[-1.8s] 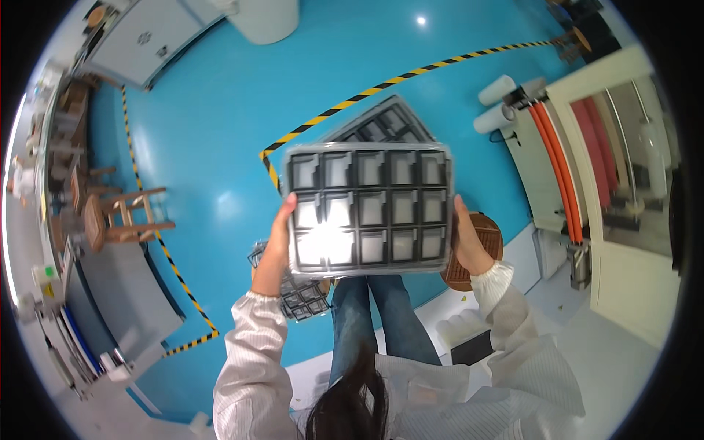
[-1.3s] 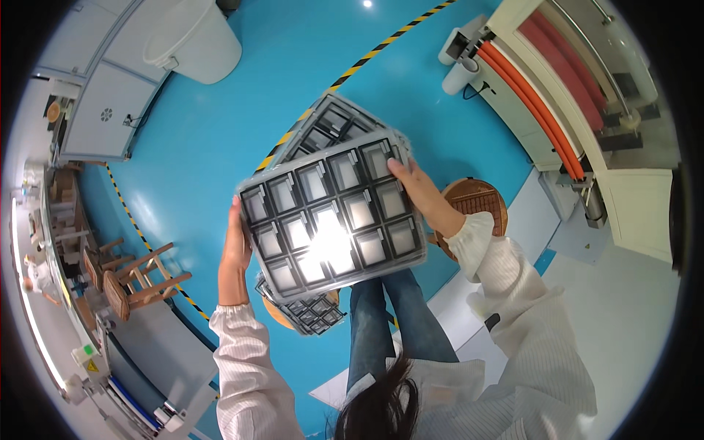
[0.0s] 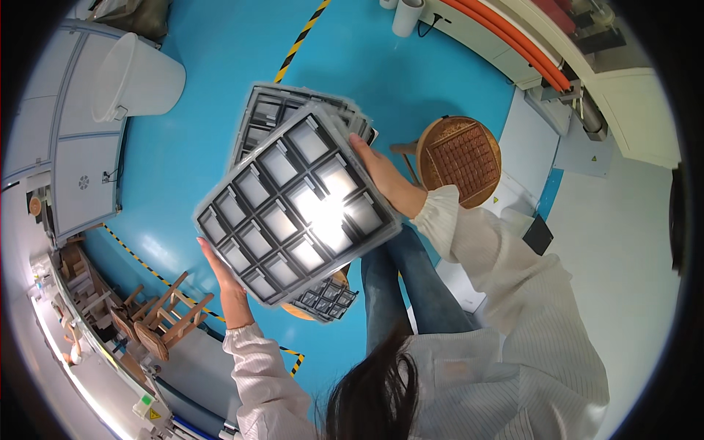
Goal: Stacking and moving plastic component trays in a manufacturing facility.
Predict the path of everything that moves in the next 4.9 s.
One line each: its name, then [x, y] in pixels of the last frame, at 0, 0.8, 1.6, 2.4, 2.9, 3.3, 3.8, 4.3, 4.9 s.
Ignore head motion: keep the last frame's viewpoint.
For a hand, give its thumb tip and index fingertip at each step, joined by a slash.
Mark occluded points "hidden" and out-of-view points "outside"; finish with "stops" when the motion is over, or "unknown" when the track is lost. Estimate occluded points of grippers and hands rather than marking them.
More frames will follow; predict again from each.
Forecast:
stack of black-grid plastic trays: [297, 206] [321, 234] [462, 267] [464, 265] stops
stack of black-grid plastic trays: [280, 119] [280, 119] [280, 119] [280, 119] [280, 119] [280, 119] [280, 119] [281, 147] [281, 149]
left hand: [200, 238]/[218, 225] [225, 222]/[243, 216] [434, 236]/[435, 241] [438, 246]/[429, 247] [399, 273]/[393, 271] [377, 278]/[374, 273] [239, 233]/[231, 228] [229, 145]/[226, 163] [230, 130]/[228, 148]
right hand: [351, 139]/[345, 158] [384, 231]/[377, 234] [490, 280]/[477, 277] [483, 280]/[476, 280] [412, 268]/[409, 268] [416, 251]/[413, 250] [416, 163]/[411, 162] [313, 204]/[312, 208] [316, 192]/[322, 192]

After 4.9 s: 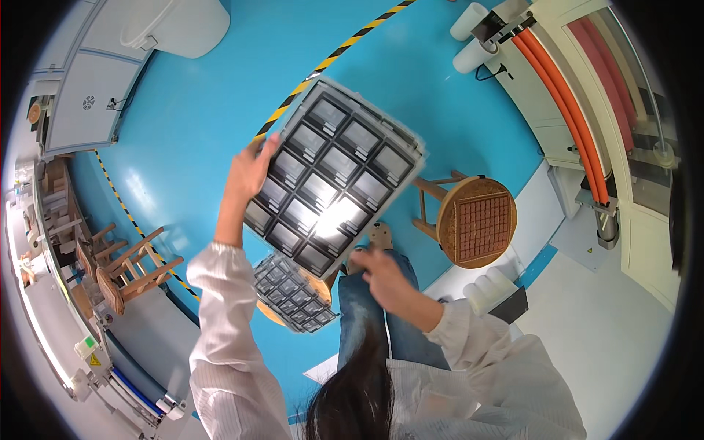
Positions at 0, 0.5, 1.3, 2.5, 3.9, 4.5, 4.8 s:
stack of black-grid plastic trays: [328, 178] [340, 182] [325, 182] [334, 179] [327, 224] [363, 259] [392, 276]
left hand: [278, 135]/[263, 149] [328, 87]/[305, 112] [230, 198]/[220, 188] [286, 233]/[296, 227] [240, 214]/[264, 202] [283, 226]/[290, 221] [356, 236]/[361, 240]
right hand: [357, 253]/[357, 245] [397, 169]/[391, 167] [433, 93]/[431, 90] [390, 99]/[388, 116] [404, 172]/[382, 178] [405, 260]/[392, 255] [423, 288]/[411, 284]

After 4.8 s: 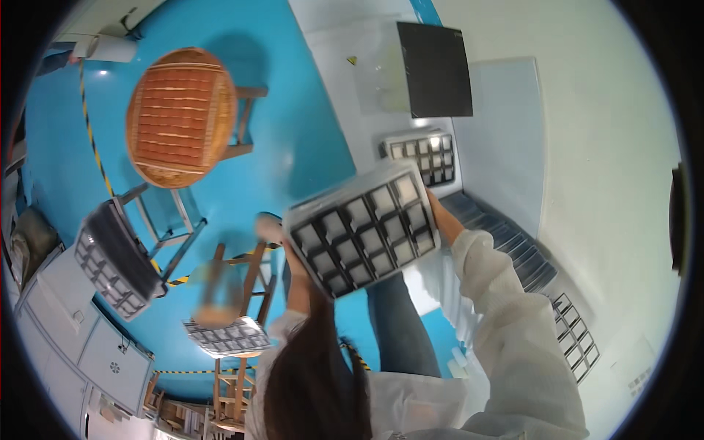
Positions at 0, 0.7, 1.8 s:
stack of black-grid plastic trays: [364, 233] [433, 188] [414, 181]
left hand: [283, 236]/[300, 224] [370, 173]/[371, 180] [247, 251]/[248, 243]
right hand: [422, 182]/[406, 191] [475, 169]/[462, 171] [326, 213]/[326, 209]

